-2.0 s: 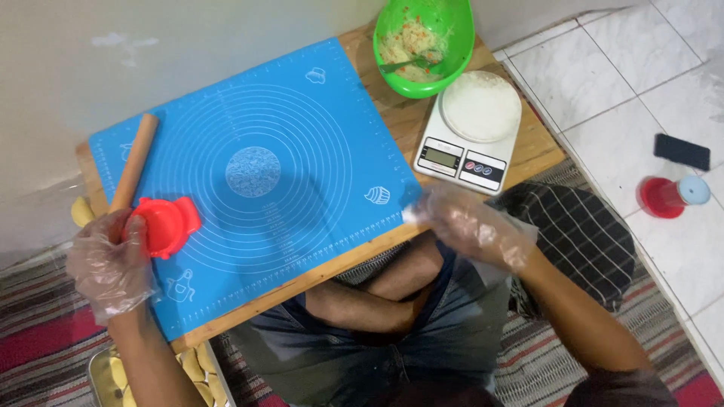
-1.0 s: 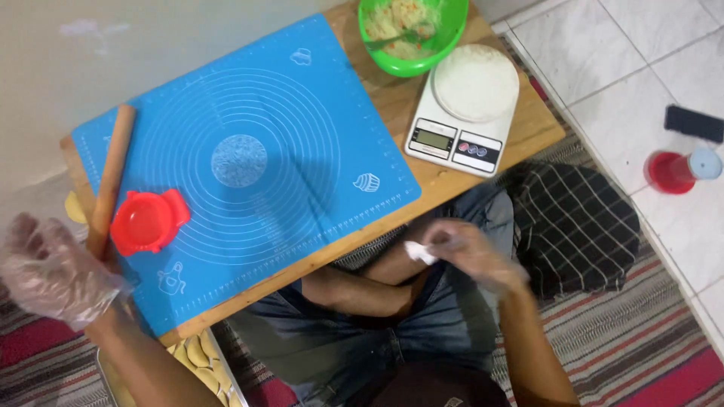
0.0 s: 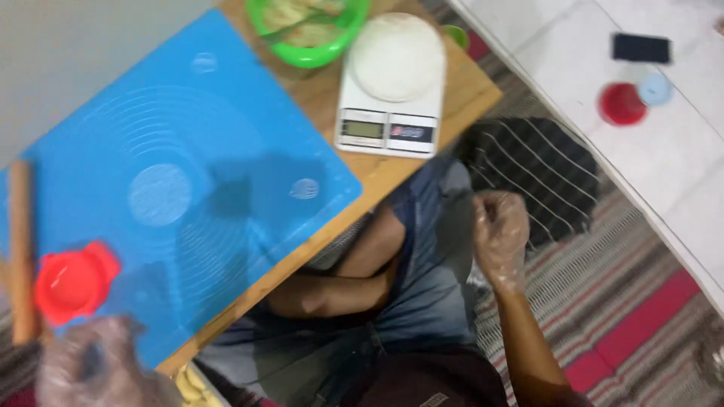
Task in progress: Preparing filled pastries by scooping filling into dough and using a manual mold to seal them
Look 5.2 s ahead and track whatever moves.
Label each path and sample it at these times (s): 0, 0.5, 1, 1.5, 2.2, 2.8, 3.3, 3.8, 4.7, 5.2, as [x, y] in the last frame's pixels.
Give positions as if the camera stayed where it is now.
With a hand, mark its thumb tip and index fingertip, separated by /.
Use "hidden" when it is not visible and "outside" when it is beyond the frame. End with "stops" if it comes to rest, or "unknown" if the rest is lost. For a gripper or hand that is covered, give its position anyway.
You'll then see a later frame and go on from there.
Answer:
black checkered cloth: [534, 179] [534, 179] [534, 179] [543, 165] [554, 157] [539, 145] [539, 162] [543, 158] [550, 158] [566, 151]
left hand: [112, 299]/[135, 327] [474, 230]/[465, 219] [474, 183]/[476, 181] [522, 162]/[505, 167] [511, 148]/[516, 153] [465, 135]/[460, 126] [462, 135]/[462, 116] [464, 146]/[475, 131] [462, 151]/[472, 139] [470, 138]/[472, 134]
right hand: [473, 209]/[472, 215] [483, 221]/[498, 222] [478, 217]/[484, 225] [503, 197]/[506, 197] [506, 187]/[534, 168] [568, 184]/[570, 176] [514, 204]/[508, 188] [493, 197]/[491, 187] [498, 193]/[499, 178] [499, 191]/[496, 186]

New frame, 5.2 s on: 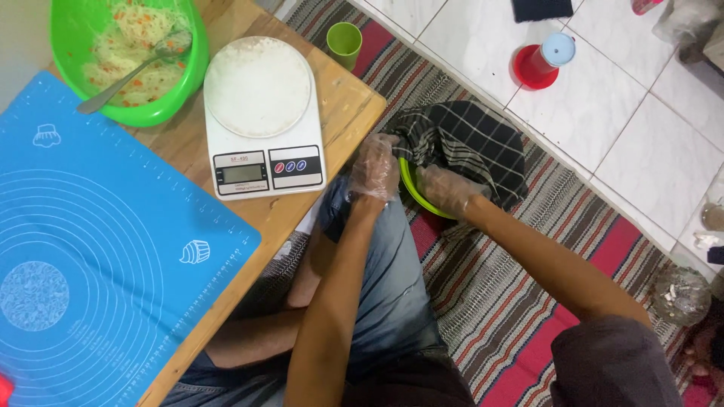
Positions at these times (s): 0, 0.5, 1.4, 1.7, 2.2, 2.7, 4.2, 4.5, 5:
black checkered cloth: [466, 147] [469, 152] [450, 161] stops
small dough piece: hidden hidden [437, 178] [441, 182] [454, 168] [326, 172] hidden hidden [295, 137]
left hand: [385, 140]/[385, 136] [393, 145]/[395, 149] [427, 178]/[414, 180] [440, 178]/[425, 179] [454, 194]/[437, 189] [335, 261]/[332, 253] [293, 272]/[304, 266] [300, 266]/[309, 268] [290, 267]/[309, 266]
right hand: [429, 186]/[425, 180] [419, 185]/[419, 172] [428, 179]/[425, 177] [432, 191]/[430, 188] [447, 178]/[442, 154] [311, 175]/[303, 165] [295, 172]/[296, 172] [283, 190]/[273, 182] [274, 138]/[263, 134]

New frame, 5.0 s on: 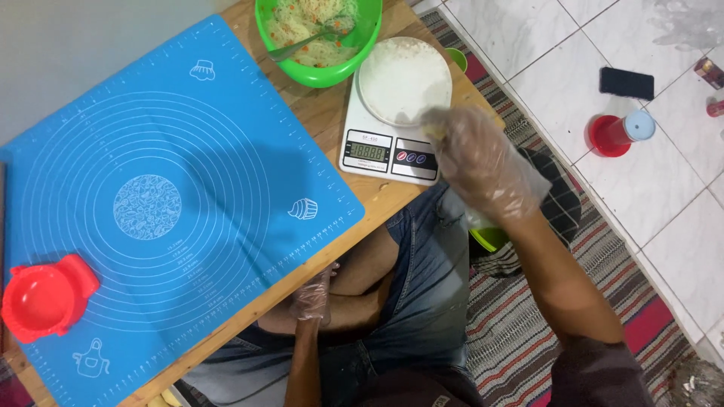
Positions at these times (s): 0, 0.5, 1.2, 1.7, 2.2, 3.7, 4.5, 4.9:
small dough piece: [433, 131] [418, 93] [407, 91] [408, 84] stops
left hand: [331, 255]/[345, 260] [324, 262]/[336, 261] [330, 265]/[331, 264] [316, 264]/[328, 262] [357, 254]/[349, 243] [494, 215]/[486, 213] [496, 215]/[486, 205] [500, 210]/[490, 201]
right hand: [438, 124]/[422, 119] [421, 87]/[421, 68] [423, 74]/[419, 67] [487, 98]/[495, 87] [479, 211]/[473, 209] [470, 221]/[469, 217] [497, 218]/[497, 217] [515, 224]/[510, 219]

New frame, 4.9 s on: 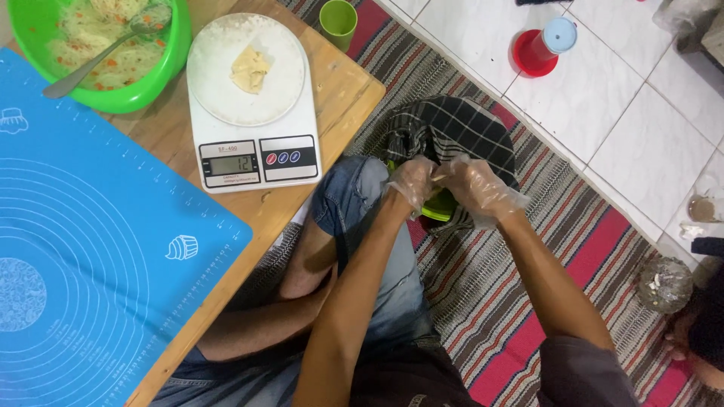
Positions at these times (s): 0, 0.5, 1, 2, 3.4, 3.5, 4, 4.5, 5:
flat dough piece: [439, 176] [393, 139] [226, 69] [231, 102] [240, 126] [249, 121] [251, 125] [238, 82] [249, 92]
left hand: [431, 168]/[420, 160] [430, 167]/[419, 160] [411, 171]/[400, 165] [410, 166]/[401, 163] [254, 117]/[249, 111] [282, 116]/[254, 92] [268, 118]/[251, 107] [246, 75]/[229, 72] [198, 81]/[153, 63]
right hand: [439, 184]/[434, 180] [393, 139]/[377, 119] [261, 91]/[254, 46] [274, 104]/[255, 71] [263, 111]/[243, 110] [260, 115]/[242, 109] [316, 69]/[310, 68] [413, 165]/[425, 153] [430, 189]/[416, 179]

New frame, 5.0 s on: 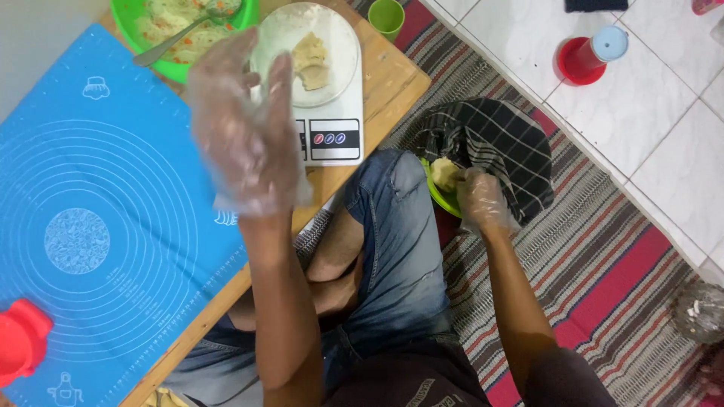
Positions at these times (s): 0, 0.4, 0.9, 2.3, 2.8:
black checkered cloth: [496, 149] [496, 149] [492, 146] [535, 156] [542, 144]
left hand: [288, 57]/[253, 38] [123, 151]/[104, 145] [421, 207]/[415, 191] [436, 162]/[428, 162] [451, 192]/[446, 176]
right hand: [468, 187]/[455, 177] [475, 177]/[467, 174] [475, 180]/[516, 166] [484, 210]/[476, 223] [549, 196]/[542, 202]

